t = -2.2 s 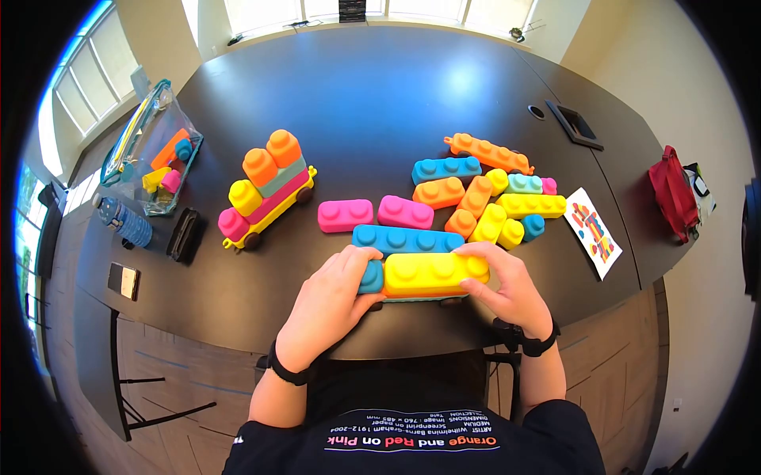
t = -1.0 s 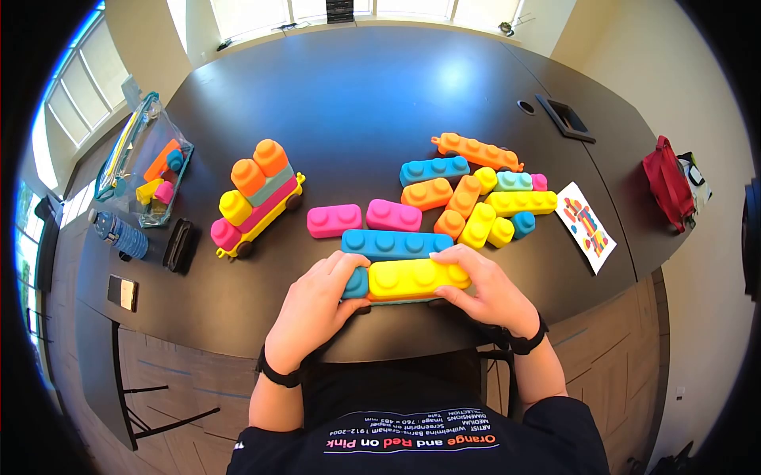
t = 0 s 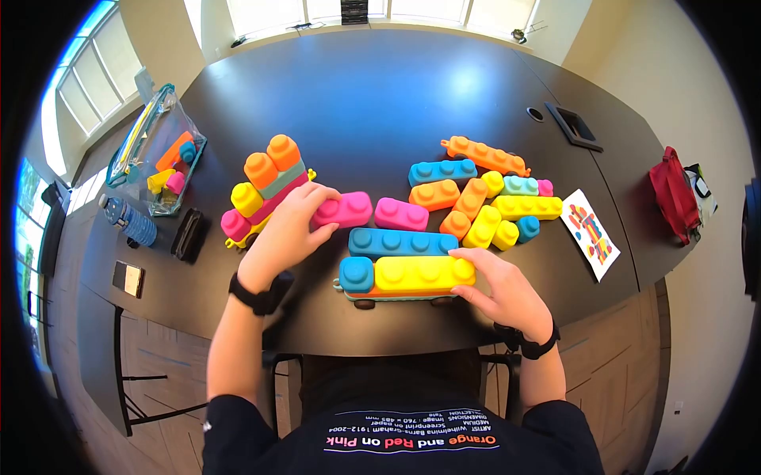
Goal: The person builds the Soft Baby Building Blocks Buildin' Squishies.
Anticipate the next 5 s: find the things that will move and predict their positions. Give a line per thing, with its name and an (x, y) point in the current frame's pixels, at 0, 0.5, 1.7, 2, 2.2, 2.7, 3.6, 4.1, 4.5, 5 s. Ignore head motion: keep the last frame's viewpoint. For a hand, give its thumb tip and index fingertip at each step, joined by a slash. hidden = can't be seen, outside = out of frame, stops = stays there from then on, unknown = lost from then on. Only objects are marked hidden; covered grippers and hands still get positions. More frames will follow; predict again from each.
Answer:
pink two-stud block: (344, 210) (376, 268) (372, 267) (373, 267) (373, 268) (372, 269) (371, 270) (371, 270) (371, 270) (382, 288)
pink two-stud block: (402, 214) (402, 214) (450, 242) (447, 264) (446, 267) (446, 267) (446, 267) (444, 278) (444, 278) (451, 286)
long teal four-stud block: (403, 242) (403, 242) (403, 242) (403, 242) (403, 242) (403, 242) (400, 241) (401, 225) (407, 255) (416, 260)
left hand: (332, 226)/(339, 197) (360, 285)/(378, 253) (368, 282)/(355, 243) stops
right hand: (453, 288)/(455, 250) (452, 287)/(455, 251) (471, 241)/(469, 219) (456, 272)/(453, 242) (450, 278)/(448, 245) (448, 280)/(449, 244) (452, 283)/(456, 244) (470, 260)/(488, 209) (477, 260)/(483, 225) (488, 262)/(489, 230)

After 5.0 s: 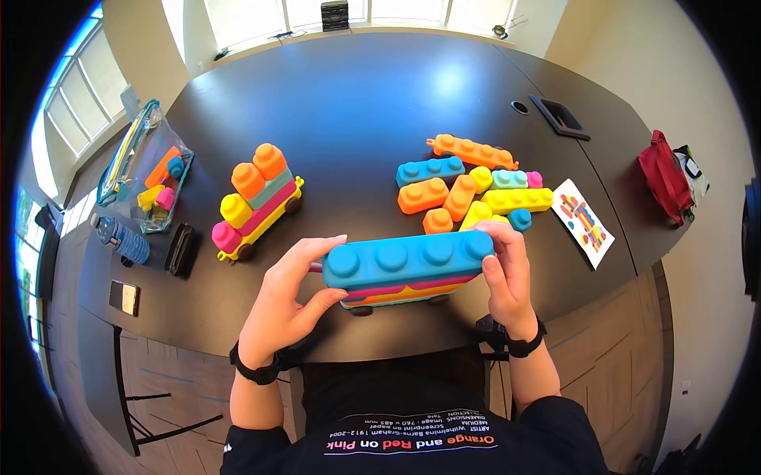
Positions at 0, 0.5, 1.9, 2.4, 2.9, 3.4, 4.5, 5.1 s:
mint wheeled wagon with stacked blocks: (400, 298) (396, 294) (404, 282) (383, 284) (409, 279) (414, 257) (363, 145) (381, 152)
pink two-stud block: (376, 291) (371, 288) (375, 267) (364, 269) (381, 270) (393, 239) (338, 125) (357, 131)
pink two-stud block: (444, 283) (437, 279) (437, 267) (444, 266) (450, 265) (466, 241) (389, 114) (410, 130)
long teal four-stud block: (407, 259) (402, 256) (406, 244) (397, 247) (421, 241) (446, 213) (362, 97) (384, 109)
orange one-stud block: (438, 221) (438, 221) (401, 199) (349, 238) (360, 232) (405, 184) (314, 90) (339, 94)
yellow wheeled wagon with stepped blocks: (258, 209) (258, 209) (258, 209) (258, 209) (258, 209) (265, 197) (286, 177) (297, 169)
left hand: (347, 290)/(344, 234) (341, 283)/(336, 230) (362, 271)/(346, 211) (363, 271)/(350, 231) (365, 280)/(353, 243) (256, 205)/(236, 158) (272, 190)/(263, 139) (282, 180)/(276, 127)
right hand: (480, 257)/(479, 225) (469, 264)/(472, 229) (416, 203)/(421, 164) (358, 243)/(346, 202) (454, 273)/(455, 231) (464, 253)/(465, 213) (395, 129)/(390, 108) (413, 146)/(413, 129)

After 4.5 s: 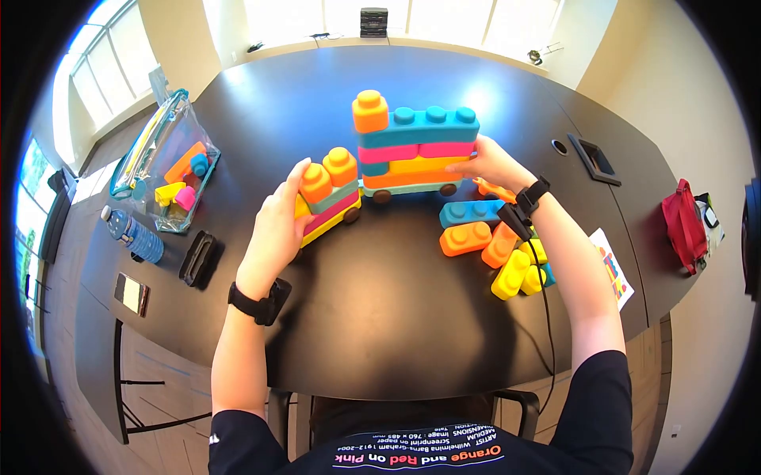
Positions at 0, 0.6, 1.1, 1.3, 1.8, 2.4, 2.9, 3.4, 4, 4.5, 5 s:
mint wheeled wagon with stacked blocks: (411, 178) (429, 187) stops
pink two-stud block: (389, 153) (409, 163) stops
pink two-stud block: (446, 150) (463, 169) stops
long teal four-stud block: (420, 127) (441, 144) stops
orange one-stud block: (370, 112) (397, 121) stops
orange wheeled wagon base: (493, 190) (505, 191) (512, 192) (508, 186) (496, 259) (445, 314) (450, 314) (450, 315) (450, 316) (453, 327) (446, 332)
teal three-stud block: (471, 213) (471, 213) (471, 213) (471, 213) (471, 213) (471, 213) (471, 213) (471, 213) (476, 212) (455, 297) (442, 312)
left hand: (309, 215)/(306, 158) (321, 204)/(322, 146) (355, 240)/(353, 192) (372, 268)/(368, 230) (359, 298)/(356, 262) (406, 339)/(411, 290) (405, 335)/(416, 295) (402, 336)/(414, 295) (403, 335)/(415, 295) (421, 313)/(427, 268) (410, 320)/(417, 298)
right hand: (447, 165)/(442, 140) (462, 185)/(462, 166) (522, 201)/(520, 180) (523, 202)/(522, 178) (517, 284)/(515, 239) (473, 325)/(471, 283) (495, 318)/(493, 299) (505, 306)/(504, 289) (504, 209)/(504, 194) (491, 302)/(500, 283) (470, 320)/(480, 303)

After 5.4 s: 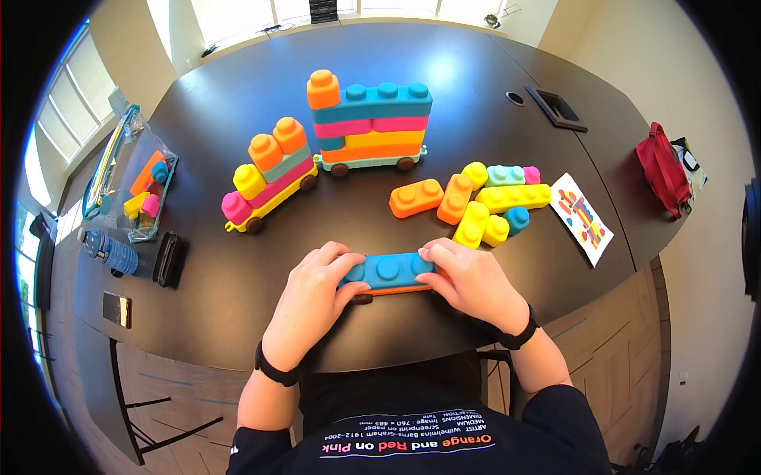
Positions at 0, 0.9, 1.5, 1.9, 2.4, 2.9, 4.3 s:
teal three-stud block: (388, 271) (386, 270) (389, 269) (392, 269) (393, 269) (393, 269) (390, 287)
yellow one-stud block: (474, 175) (483, 166) (449, 264) (451, 264) (453, 264) (453, 265) hidden
orange two-stud block: (454, 198) (454, 198) (454, 198) (454, 198) (454, 198) (454, 198) (371, 265)
left hand: (363, 283)/(359, 258) (362, 283)/(356, 257) (363, 283)/(357, 258) (366, 283)/(362, 259) (366, 284)/(364, 259) (369, 285)/(362, 255) (362, 297)/(345, 242)
right hand: (421, 277)/(426, 256) (488, 168)/(497, 153) (449, 271)/(465, 255) (453, 269)/(466, 256) (454, 269)/(468, 256) (475, 194)/(473, 178) (384, 269)/(397, 246)

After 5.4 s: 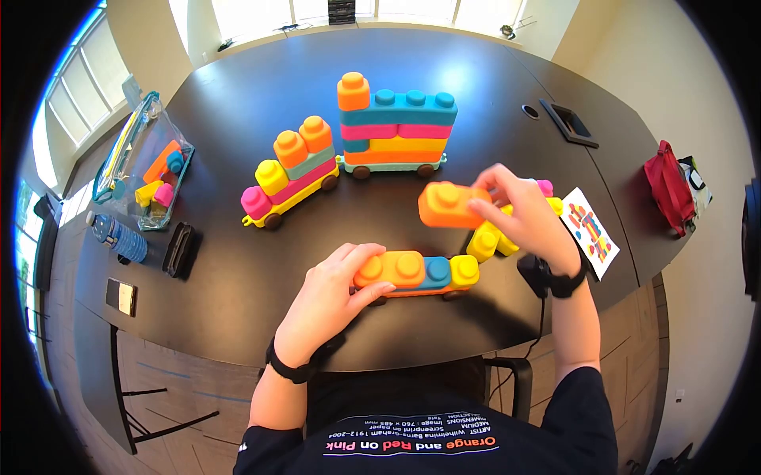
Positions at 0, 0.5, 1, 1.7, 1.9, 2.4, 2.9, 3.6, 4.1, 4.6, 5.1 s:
orange two-stud block: hidden (387, 268) (388, 268) (388, 269) (387, 268) (388, 269) (391, 268) (398, 277) (403, 283) stops
orange two-stud block: (453, 205) (454, 267) (455, 267) (454, 266) (454, 266) (457, 266) (459, 265) (441, 266) (449, 266) (457, 265) (458, 266)
yellow two-stud block: (483, 241) (483, 241) (483, 241) (483, 241) (483, 241) (483, 241) (489, 224) (392, 268) (393, 272) (390, 265) (394, 264)
yellow one-stud block: (508, 245) (508, 245) (508, 245) (508, 245) (508, 245) (508, 245) (508, 245) (508, 245) (508, 245) (507, 239) (500, 218)
right hand: (469, 202)/(481, 191) (458, 268)/(455, 243) (457, 266)/(452, 242) (455, 268)/(449, 242) (455, 269)/(449, 241) (515, 219)/(511, 196) (499, 213)/(500, 198) (401, 266)/(404, 238) (408, 265)/(402, 228) (511, 238)/(521, 221) (505, 228)/(511, 203)

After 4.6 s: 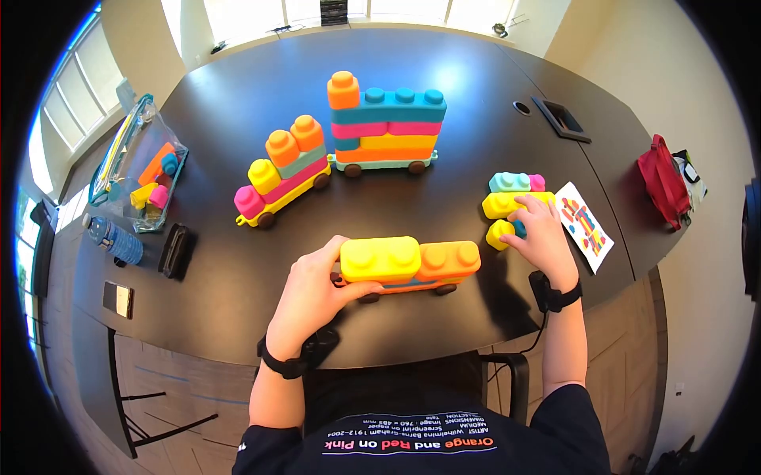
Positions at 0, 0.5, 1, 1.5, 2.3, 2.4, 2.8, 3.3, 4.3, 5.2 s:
orange two-stud block: (448, 259) (450, 259) (461, 258) (464, 261) (465, 265) (463, 264) (444, 273) stops
yellow one-stud block: (499, 234) (491, 211) (437, 252) (440, 254) (441, 255) (437, 256) (440, 253) (438, 250) (441, 251) (441, 261)
teal one-stud block: (520, 228) (520, 228) (520, 228) (520, 228) (492, 230) (489, 229) (474, 250) (473, 247) (476, 247) (476, 259)
long yellow four-stud block: (511, 203) (511, 203) (511, 203) (511, 203) (511, 203) (511, 203) (511, 203) (511, 203) (518, 203) (426, 227)
left hand: (381, 284)/(358, 251) (382, 283)/(360, 250) (381, 284)/(359, 250) (380, 284)/(359, 252) (383, 282)/(362, 250) (381, 282)/(360, 251) (382, 281)/(361, 250) (380, 280)/(360, 249) (381, 280)/(362, 247) (357, 254)/(337, 184)
right hand: (503, 233)/(513, 216) (496, 221)/(501, 197) (436, 261)/(436, 230) (487, 229)/(492, 207) (497, 245)/(495, 207) (496, 243)/(493, 205) (478, 267)/(469, 228) (474, 263)/(468, 223) (546, 198)/(552, 191) (488, 216)/(504, 202)

